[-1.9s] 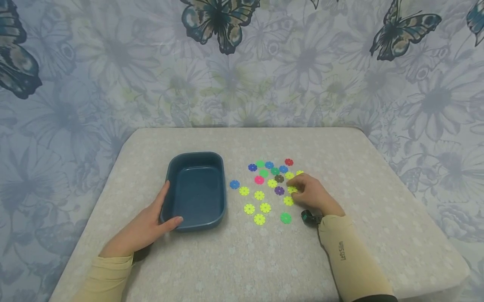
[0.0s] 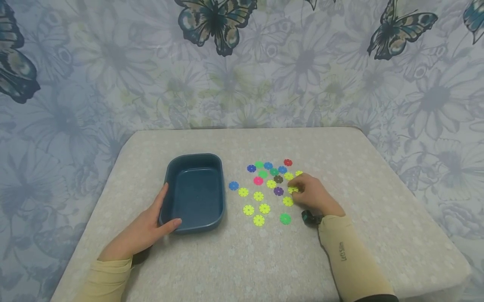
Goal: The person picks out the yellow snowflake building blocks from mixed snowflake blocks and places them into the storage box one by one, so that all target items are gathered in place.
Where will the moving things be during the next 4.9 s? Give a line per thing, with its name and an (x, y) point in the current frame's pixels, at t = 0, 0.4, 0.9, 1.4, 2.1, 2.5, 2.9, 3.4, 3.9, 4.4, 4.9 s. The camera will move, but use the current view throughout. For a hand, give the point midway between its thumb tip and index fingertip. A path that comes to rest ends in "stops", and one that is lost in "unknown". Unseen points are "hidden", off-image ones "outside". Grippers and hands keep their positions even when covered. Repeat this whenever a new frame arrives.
yellow snowflake block: (293, 190) (293, 189) (298, 171) (239, 145) (173, 175) (178, 180) (180, 180) stops
right hand: (285, 191) (286, 190) (291, 171) (232, 146) (167, 174) (171, 180) (174, 180) (169, 166) (256, 148) (291, 168) (288, 175)

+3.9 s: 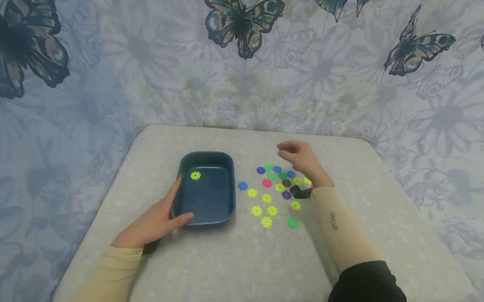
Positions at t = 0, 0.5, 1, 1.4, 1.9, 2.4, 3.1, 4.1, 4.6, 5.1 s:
right hand: (271, 150) (302, 172) (298, 179) (299, 179) (299, 180) (299, 182) (300, 182) (300, 183) (301, 184) (301, 177)

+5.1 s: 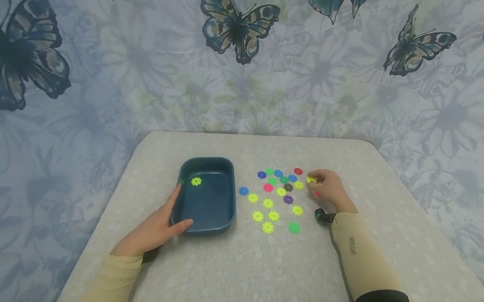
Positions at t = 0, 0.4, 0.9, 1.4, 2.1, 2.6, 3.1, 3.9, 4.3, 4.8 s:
yellow snowflake block: (312, 180) (296, 162) (232, 154) (193, 171) (195, 184) (201, 182) (204, 183) stops
right hand: (303, 180) (287, 163) (225, 156) (186, 171) (187, 185) (194, 183) (196, 183) (227, 148) (291, 170) (296, 181)

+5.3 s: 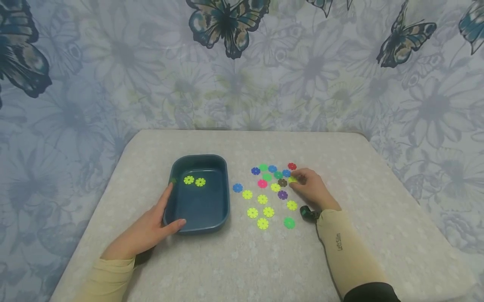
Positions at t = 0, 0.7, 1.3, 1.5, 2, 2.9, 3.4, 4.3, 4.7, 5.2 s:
yellow snowflake block: (292, 180) (294, 180) (295, 182) (296, 182) (296, 182) (298, 183) (299, 180) (280, 154) (218, 151) (179, 177)
right hand: (284, 181) (286, 180) (288, 183) (288, 183) (289, 183) (291, 185) (291, 182) (272, 155) (210, 152) (171, 177)

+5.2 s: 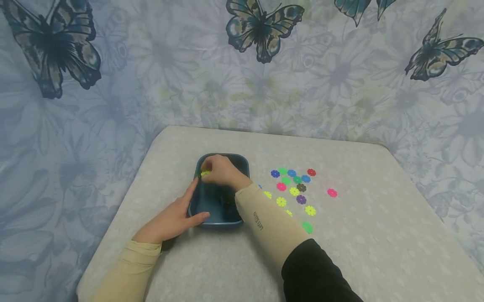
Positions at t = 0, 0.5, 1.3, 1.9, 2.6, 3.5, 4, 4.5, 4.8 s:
yellow snowflake block: (206, 173) (208, 180) (209, 186) stops
right hand: (198, 173) (200, 182) (200, 186) (219, 153) (299, 199) (305, 203) stops

